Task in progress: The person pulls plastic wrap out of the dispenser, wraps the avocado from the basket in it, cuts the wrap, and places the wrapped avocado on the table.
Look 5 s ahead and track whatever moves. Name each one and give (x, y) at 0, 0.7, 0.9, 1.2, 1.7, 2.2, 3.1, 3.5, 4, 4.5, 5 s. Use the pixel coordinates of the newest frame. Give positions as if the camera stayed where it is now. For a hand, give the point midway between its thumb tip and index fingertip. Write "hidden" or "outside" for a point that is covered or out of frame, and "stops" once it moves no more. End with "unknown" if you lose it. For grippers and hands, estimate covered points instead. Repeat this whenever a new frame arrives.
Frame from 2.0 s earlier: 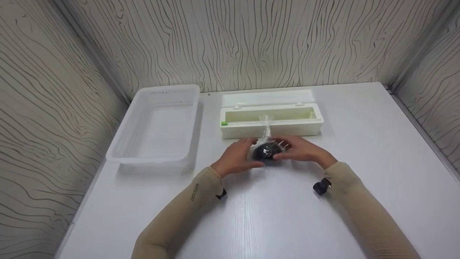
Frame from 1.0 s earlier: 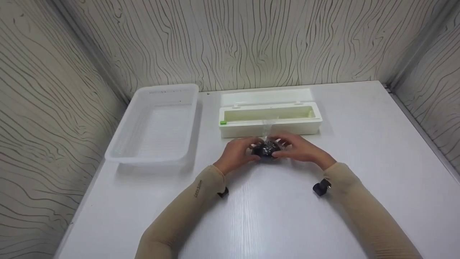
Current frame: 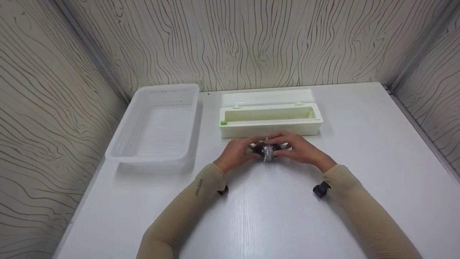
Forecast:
left hand: (268, 154) (266, 155) (267, 155) (264, 153) (255, 155) (259, 154) (259, 156) (263, 156) (265, 156) (266, 157) (271, 158)
right hand: (275, 156) (272, 156) (272, 153) (273, 153) (274, 153) (275, 153) (274, 153) (275, 154) (275, 153) (277, 152) (281, 147)

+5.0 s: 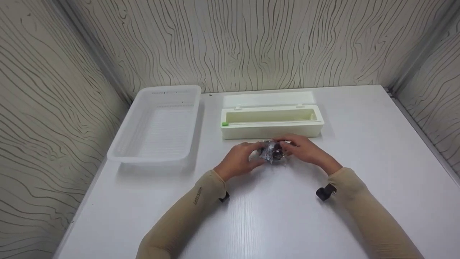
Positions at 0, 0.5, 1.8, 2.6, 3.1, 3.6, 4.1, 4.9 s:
right hand: (282, 149) (286, 158) (279, 159) (277, 157) (279, 158) (281, 157) (288, 154) (280, 154)

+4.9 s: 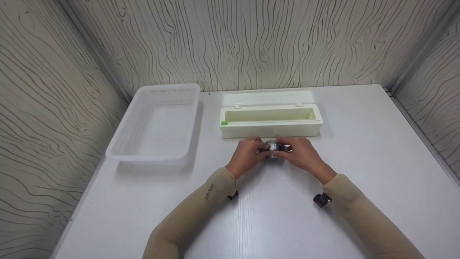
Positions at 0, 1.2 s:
left hand: (277, 157) (265, 149)

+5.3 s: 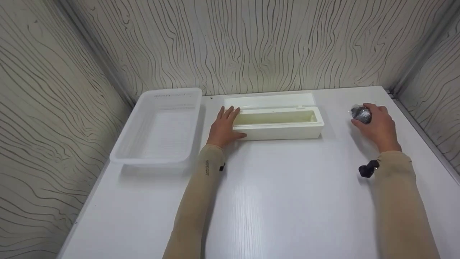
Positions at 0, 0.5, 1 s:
dark avocado in plastic wrap: (362, 114) (361, 121) (359, 124)
right hand: (364, 118) (362, 125) (361, 128)

